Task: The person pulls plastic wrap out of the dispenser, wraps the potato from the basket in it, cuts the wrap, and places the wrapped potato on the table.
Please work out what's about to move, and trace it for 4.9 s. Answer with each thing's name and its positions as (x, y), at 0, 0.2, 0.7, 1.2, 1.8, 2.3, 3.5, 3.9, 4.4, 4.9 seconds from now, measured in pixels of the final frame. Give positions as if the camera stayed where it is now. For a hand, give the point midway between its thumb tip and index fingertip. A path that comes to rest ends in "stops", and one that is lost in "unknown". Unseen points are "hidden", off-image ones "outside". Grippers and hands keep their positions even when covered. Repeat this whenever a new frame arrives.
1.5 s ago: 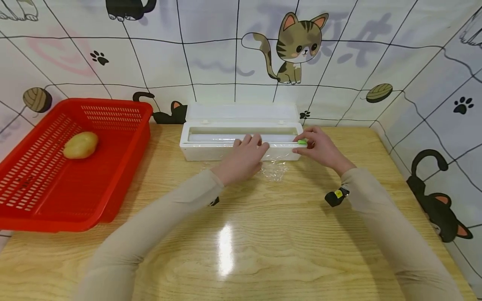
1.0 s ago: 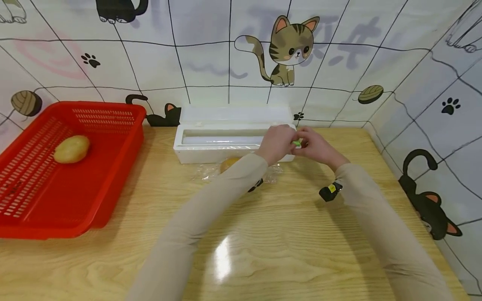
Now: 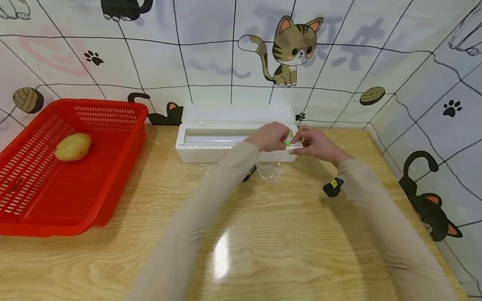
clear plastic wrap sheet: (263, 172) (263, 172) (263, 172) (263, 172) (263, 172) (263, 172) (239, 169) stops
green cutter slider: (288, 143) (259, 143) (183, 142) (183, 141) (184, 141) hidden (183, 141) stops
left hand: (284, 144) (257, 144) (184, 142) (182, 142) (186, 143) (223, 149) (231, 155) (233, 159) (234, 158) (235, 168)
right hand: (295, 150) (295, 150) (294, 150) (294, 149) (294, 147) (296, 150) (262, 156) (260, 160) (255, 161) (253, 169)

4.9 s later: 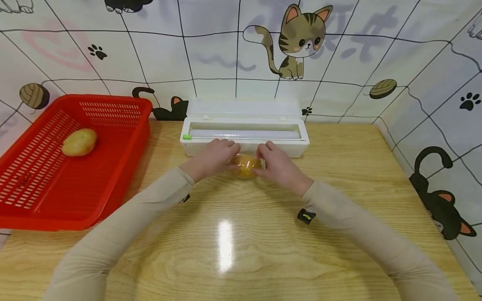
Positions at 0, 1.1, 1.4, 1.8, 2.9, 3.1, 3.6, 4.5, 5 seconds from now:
clear plastic wrap sheet: (246, 165) (247, 161) (247, 160) (246, 161) (233, 169) (233, 168) (230, 172) (228, 171) (237, 170)
left hand: (240, 164) (232, 168) (231, 174) (226, 167) (208, 166) (203, 167) (203, 168) (197, 163) (238, 170)
right hand: (258, 165) (261, 173) (266, 171) (269, 160) (253, 168) (253, 169) (249, 172) (247, 172) (242, 171)

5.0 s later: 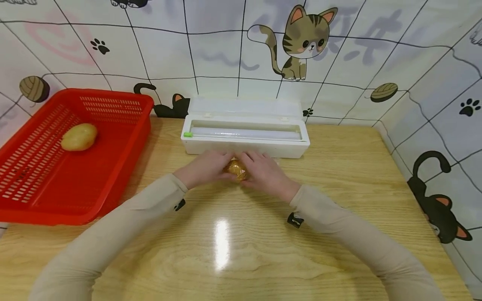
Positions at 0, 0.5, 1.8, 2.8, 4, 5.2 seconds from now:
yellow potato: (238, 169) (239, 171) (240, 176) (240, 179) (243, 183) (245, 178)
clear plastic wrap sheet: (237, 169) (240, 171) (240, 175) (246, 181) (250, 184) (250, 179)
left hand: (238, 169) (241, 165) (245, 176) (245, 180) (248, 183) (251, 175)
right hand: (242, 170) (255, 176) (257, 178) (256, 186) (263, 180) (260, 175)

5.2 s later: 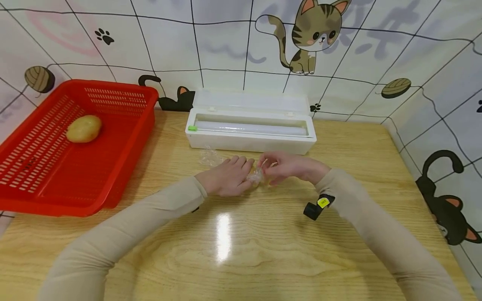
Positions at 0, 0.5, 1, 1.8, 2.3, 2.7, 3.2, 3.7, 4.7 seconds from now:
yellow potato: (249, 174) (249, 175) (246, 176) (244, 179) (242, 175) (239, 174) stops
clear plastic wrap sheet: (255, 175) (251, 172) (249, 173) (244, 174) (242, 171) (202, 170) (237, 171) (229, 171) (233, 173)
left hand: (255, 170) (255, 167) (253, 176) (240, 179) (239, 173) (240, 174) (237, 176) (217, 170) (225, 180)
right hand: (265, 171) (256, 168) (256, 169) (251, 166) (248, 167) (246, 173) (242, 170) (236, 172) (240, 174)

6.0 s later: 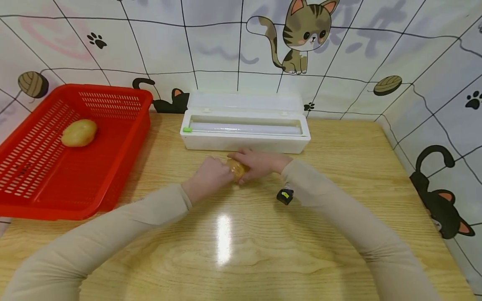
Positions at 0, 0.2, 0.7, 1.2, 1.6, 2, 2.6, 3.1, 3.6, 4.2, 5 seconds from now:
yellow potato: (236, 169) (239, 171) (242, 174) (241, 173) (242, 173) (244, 174) (245, 177) (244, 176) (246, 174) (246, 172) (251, 170)
clear plastic wrap sheet: (235, 169) (238, 171) (241, 174) (240, 169) (241, 169) (242, 170) (245, 177) (243, 175) (246, 171) (245, 169) (250, 168)
left hand: (226, 175) (230, 177) (235, 186) (236, 184) (240, 189) (244, 182) (244, 181) (247, 178) (257, 168) (246, 167) (253, 173)
right hand: (236, 169) (236, 169) (235, 168) (237, 158) (238, 160) (239, 162) (240, 163) (245, 164) (255, 162) (255, 162) (249, 151)

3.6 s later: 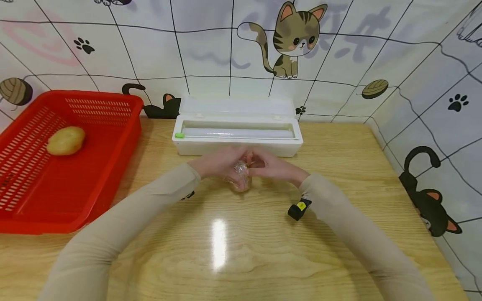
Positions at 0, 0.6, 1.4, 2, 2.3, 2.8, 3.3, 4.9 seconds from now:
left hand: (251, 173) (240, 171) (247, 178) (244, 183) (240, 185) (236, 180) (235, 181) (244, 177)
right hand: (249, 167) (249, 166) (242, 155) (235, 165) (244, 175) (239, 183) (234, 185) (243, 175)

